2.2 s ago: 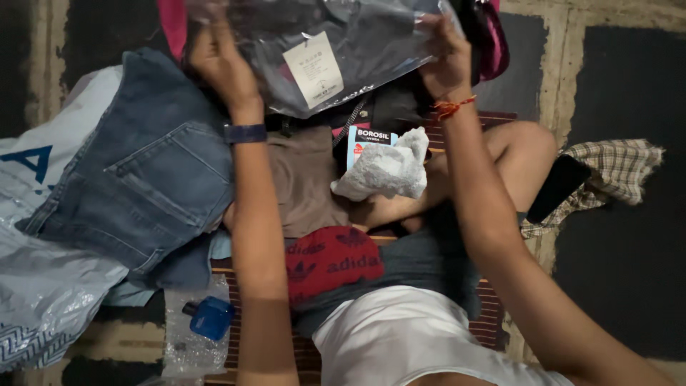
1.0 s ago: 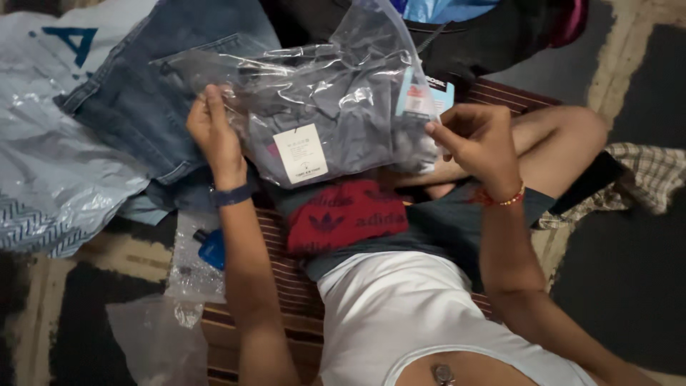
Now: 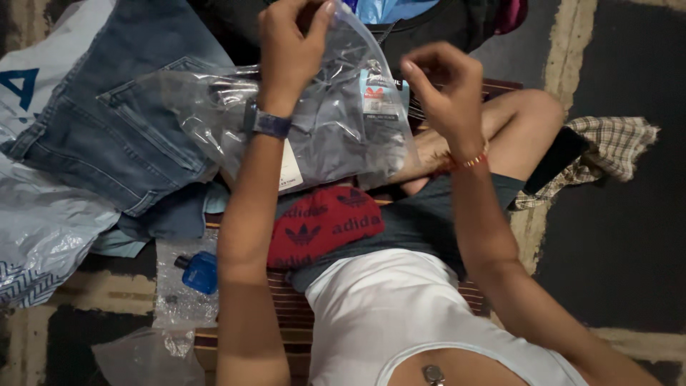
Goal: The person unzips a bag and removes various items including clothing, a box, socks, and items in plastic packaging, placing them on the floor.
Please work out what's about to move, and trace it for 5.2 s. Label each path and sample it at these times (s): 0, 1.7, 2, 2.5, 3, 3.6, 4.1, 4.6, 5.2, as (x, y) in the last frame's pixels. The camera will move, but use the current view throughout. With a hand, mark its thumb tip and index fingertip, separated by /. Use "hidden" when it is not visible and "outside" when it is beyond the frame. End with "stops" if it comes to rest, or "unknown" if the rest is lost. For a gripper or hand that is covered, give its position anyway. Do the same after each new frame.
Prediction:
clear plastic zip bag: (305, 116) (293, 83) (283, 89) (272, 85) (282, 95) (269, 89) (272, 79) (198, 73) (185, 94)
folded gray collared shirt with tag: (313, 131) (303, 115) (300, 115) (294, 112) (292, 124) (273, 120) (273, 114) (395, 42) (405, 75)
right hand: (406, 64)/(409, 64) (386, 59)/(382, 34) (359, 58)/(371, 41) (353, 63)/(356, 61) (308, 127)/(306, 86) (283, 125)/(287, 81) (283, 96)/(302, 37) (447, 9)/outside (469, 41)/(434, 23)

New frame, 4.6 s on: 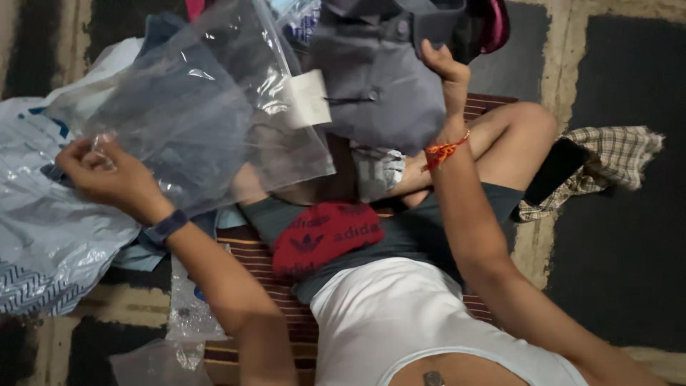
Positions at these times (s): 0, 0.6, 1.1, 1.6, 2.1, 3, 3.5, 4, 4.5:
clear plastic zip bag: (204, 113) (186, 143) stops
folded gray collared shirt with tag: (381, 73) (391, 102) (372, 107) (378, 93) (356, 74) (347, 102) (348, 106) (373, 103) (367, 109)
left hand: (102, 134)/(82, 139) (339, 94)/(339, 69) (306, 82)/(309, 73) (314, 68)/(300, 48) (315, 91)/(339, 61) (306, 121)/(329, 87) (322, 116)/(342, 77) (293, 125)/(306, 89) (277, 125)/(291, 92)
right hand: (425, 41)/(408, 30) (445, 70)/(413, 55) (444, 90)/(434, 54) (444, 87)/(428, 84) (376, 142)/(340, 106) (353, 169)/(345, 156) (327, 130)/(360, 56) (485, 67)/(481, 26) (500, 95)/(494, 45)

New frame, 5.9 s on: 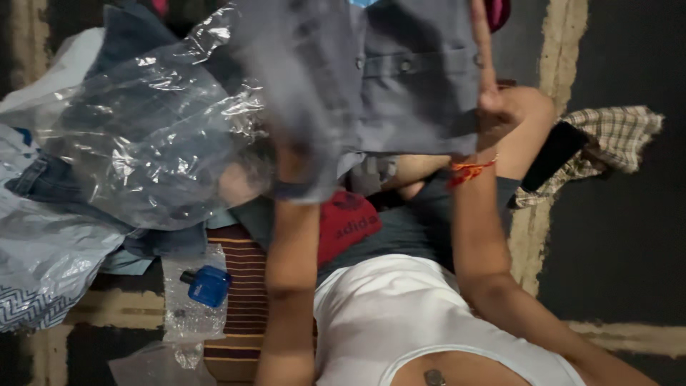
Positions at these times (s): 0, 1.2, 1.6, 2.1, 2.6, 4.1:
folded gray collared shirt with tag: (370, 80) (420, 78) (414, 76) (423, 77) (405, 82) (388, 39)
left hand: (375, 70)/(314, 10) (372, 70)/(364, 54) (321, 62)/(332, 53) (329, 60)/(334, 40) (357, 67)/(317, 31) (308, 25)/(301, 7)
right hand: (465, 113)/(482, 20) (495, 88)/(474, 49) (489, 89)/(459, 57) (482, 83)/(451, 48) (464, 97)/(433, 62) (466, 46)/outside

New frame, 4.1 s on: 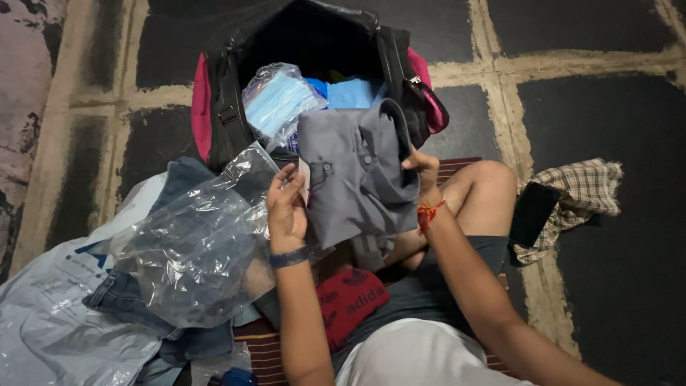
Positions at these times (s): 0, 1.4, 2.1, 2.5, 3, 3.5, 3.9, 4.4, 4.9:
folded gray collared shirt with tag: (356, 172) (341, 171) (316, 116) (321, 137) (323, 141) (322, 144) (314, 132) (314, 126) (320, 135)
left hand: (299, 176)/(293, 167) (319, 176)/(306, 160) (300, 130)/(278, 111) (307, 147)/(292, 132) (310, 152)/(293, 136) (302, 150)/(283, 137) (278, 142)/(274, 134) (272, 146)/(272, 123) (291, 134)/(272, 115)
right hand: (411, 163)/(388, 136) (372, 171)/(366, 132) (353, 124)/(361, 82) (348, 142)/(350, 121) (353, 146)/(354, 125) (361, 139)/(357, 119) (353, 132)/(353, 111) (355, 109)/(338, 72) (333, 124)/(328, 96)

